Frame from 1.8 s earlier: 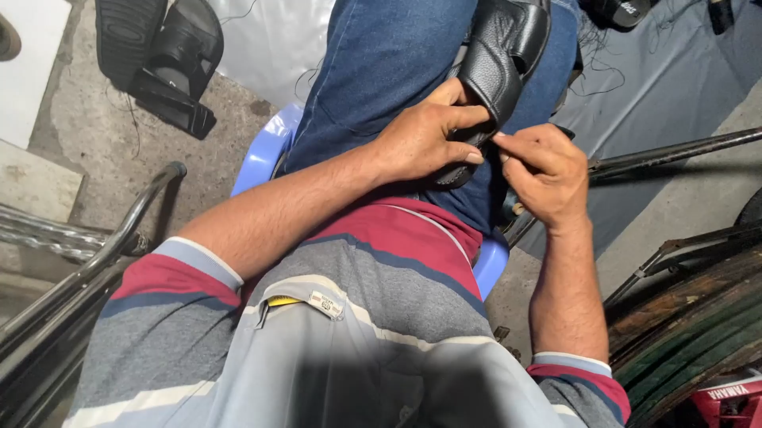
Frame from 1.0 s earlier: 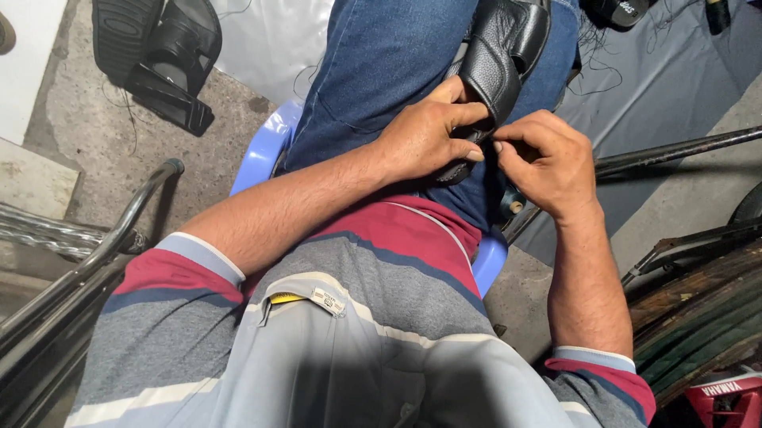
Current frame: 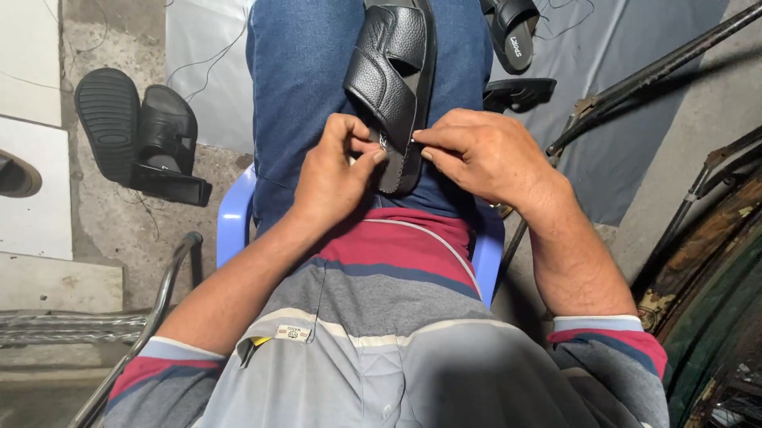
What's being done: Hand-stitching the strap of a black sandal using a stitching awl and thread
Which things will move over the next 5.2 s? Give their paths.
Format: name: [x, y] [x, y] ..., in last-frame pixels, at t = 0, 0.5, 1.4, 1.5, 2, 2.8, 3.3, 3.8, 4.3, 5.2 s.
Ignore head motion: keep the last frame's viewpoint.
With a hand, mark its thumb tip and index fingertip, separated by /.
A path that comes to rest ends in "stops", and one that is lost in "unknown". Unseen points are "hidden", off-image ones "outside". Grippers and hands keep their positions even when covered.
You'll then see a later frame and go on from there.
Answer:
brass-handled stitching awl: [441, 145] [447, 150] [460, 158] [454, 166] [448, 156] [678, 135] [457, 156] [461, 147] [455, 157] [441, 156]
left hand: [378, 154]/[365, 134] [371, 165]/[406, 127] [404, 148]/[412, 143] [405, 161]/[412, 151] [390, 175]/[400, 172] [371, 176]/[377, 162] [370, 168]/[379, 162] [369, 150]/[373, 125] [377, 150]/[390, 135] [376, 173]/[373, 138]
right hand: [423, 151]/[414, 138] [489, 149]/[456, 115] [425, 158]/[424, 155] [416, 167]/[418, 172] [424, 166]/[426, 160] [654, 95]/[702, 68] [431, 157]/[431, 153] [432, 139]/[428, 139] [426, 142]/[419, 138] [443, 152]/[421, 131]

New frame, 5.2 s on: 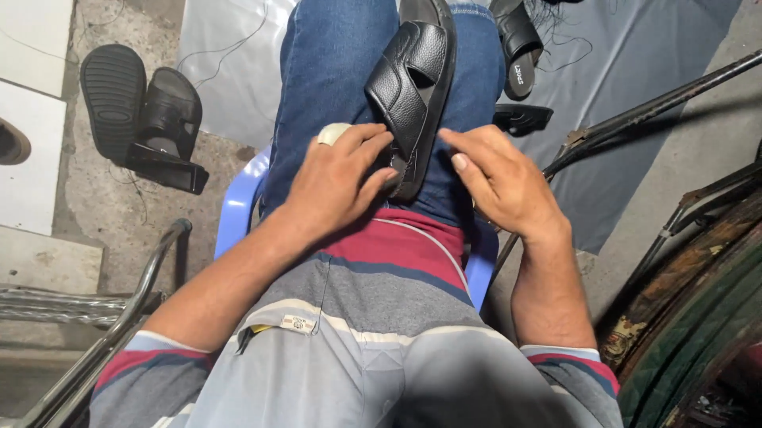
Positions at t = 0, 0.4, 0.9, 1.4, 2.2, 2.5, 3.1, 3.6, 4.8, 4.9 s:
brass-handled stitching awl: [454, 162] [448, 161] [453, 159] [453, 156] [454, 158] [467, 161] [500, 170] [451, 170] [715, 159] [532, 158]
black stitching thread: hidden hidden hidden hidden hidden hidden hidden [431, 152] [537, 139] [526, 139]
left hand: [390, 172]/[391, 139] [412, 168]/[402, 127] [419, 165]/[421, 128] [422, 167]/[422, 126] [392, 145]/[382, 129] [404, 160]/[416, 132] [427, 151]/[432, 146] [411, 189]/[416, 181] [394, 185]/[404, 165] [395, 171]/[394, 133]
right hand: [459, 157]/[440, 135] [447, 164]/[429, 148] [450, 163]/[433, 145] [438, 148]/[432, 139] [437, 156]/[431, 145] [452, 166]/[434, 146] [468, 179]/[470, 129] [428, 175]/[433, 176] [714, 129]/[737, 92] [509, 144]/[520, 103]

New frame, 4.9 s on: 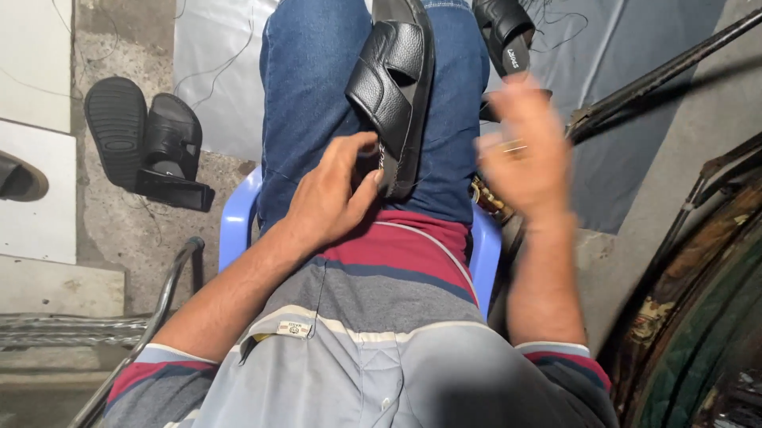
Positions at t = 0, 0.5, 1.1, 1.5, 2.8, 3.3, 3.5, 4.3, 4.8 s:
black leather sandal: [392, 88] [391, 91] [390, 90] [392, 92] [390, 88] [398, 91] [397, 90] [401, 80] [408, 86]
brass-handled stitching awl: [514, 149] [439, 138] [440, 149] [453, 192] [436, 150] hidden hidden hidden hidden
black stitching thread: [504, 130] [454, 133] [402, 136] hidden hidden hidden hidden hidden hidden
left hand: [376, 176]/[372, 138] [346, 258]/[367, 274] [376, 153]/[393, 131] [262, 139]/[256, 168] [390, 158]/[386, 152] [404, 155]/[403, 151] [404, 155]/[403, 149] [417, 149]/[421, 130] [419, 190]/[434, 175]
right hand: [490, 137]/[495, 95] [414, 127]/[409, 124] [410, 129]/[410, 125] [424, 192]/[424, 177] [437, 150]/[413, 138] [437, 157]/[416, 140] [433, 152]/[414, 136] [438, 134]/[429, 126] [451, 139]/[454, 131]

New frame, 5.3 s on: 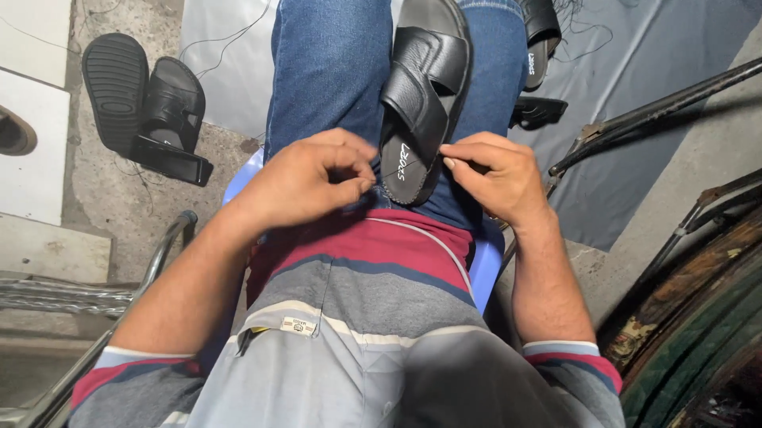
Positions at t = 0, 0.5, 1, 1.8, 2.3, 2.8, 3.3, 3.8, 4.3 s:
brass-handled stitching awl: hidden hidden hidden [469, 184] [467, 172] outside [483, 163] [485, 164] [492, 149]
black stitching thread: [388, 175] [423, 157] [457, 140] [443, 156] [434, 166] [539, 170] [436, 159] hidden hidden
left hand: [366, 187]/[369, 179] [397, 155]/[382, 144] [391, 170]/[426, 142] [427, 171]/[433, 162] [417, 188]/[424, 179] [406, 189]/[408, 169] [384, 220]/[398, 230] [402, 178]/[404, 156] [308, 152]/[323, 149]
right hand: [449, 157]/[442, 148] [444, 163]/[435, 152] [516, 158]/[494, 133] [442, 180]/[439, 172] [441, 180]/[442, 176] outside/[754, 149] [453, 163]/[454, 159] [454, 162]/[452, 160] [474, 151]/[465, 127]

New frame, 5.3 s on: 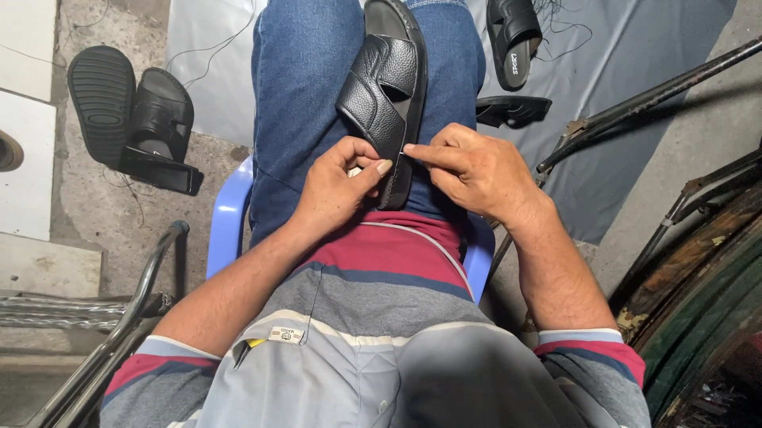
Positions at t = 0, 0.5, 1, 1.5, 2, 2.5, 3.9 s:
brass-handled stitching awl: [433, 162] [425, 160] hidden hidden hidden [466, 168] [738, 171]
black stitching thread: hidden hidden hidden hidden hidden [427, 157] [498, 154]
left hand: [385, 167]/[380, 159] [392, 166]/[389, 149] [345, 183]/[349, 177] [365, 155]/[353, 139] [388, 172]/[380, 148] [412, 167]/[417, 159] [365, 177]/[371, 157]
right hand: [431, 164]/[411, 152] [419, 158]/[406, 151] [416, 156]/[412, 151] [412, 157]/[405, 147] [501, 152]/[463, 123] [469, 170]/[440, 149] [677, 128]/[679, 124]

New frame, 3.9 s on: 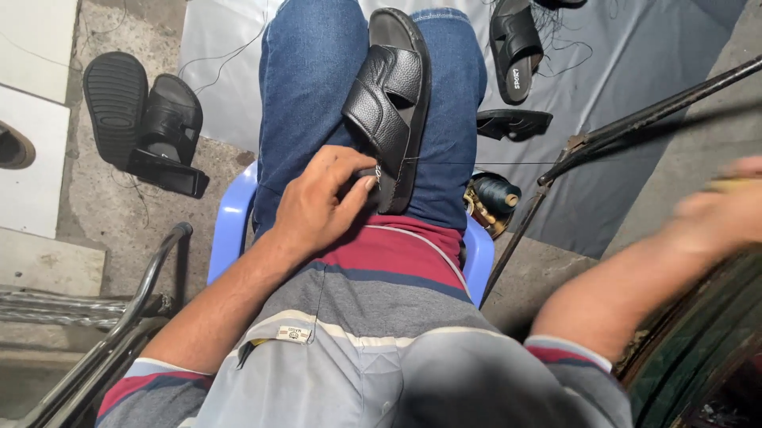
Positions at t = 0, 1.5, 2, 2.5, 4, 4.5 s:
brass-handled stitching awl: [733, 184] [454, 165] [449, 168] [443, 172] [435, 167] hidden
black stitching thread: [500, 163] [411, 161] [315, 167] hidden hidden hidden
left hand: [370, 181]/[376, 161] [373, 171]/[377, 160] [245, 140]/[232, 125] [389, 173]/[381, 166] [379, 168]/[383, 149] [404, 169]/[408, 144]
right hand: [674, 142]/[676, 138] [432, 170]/[419, 161] [492, 162]/[480, 136] [433, 174]/[424, 160] [437, 172]/[412, 158] [441, 166]/[421, 150]

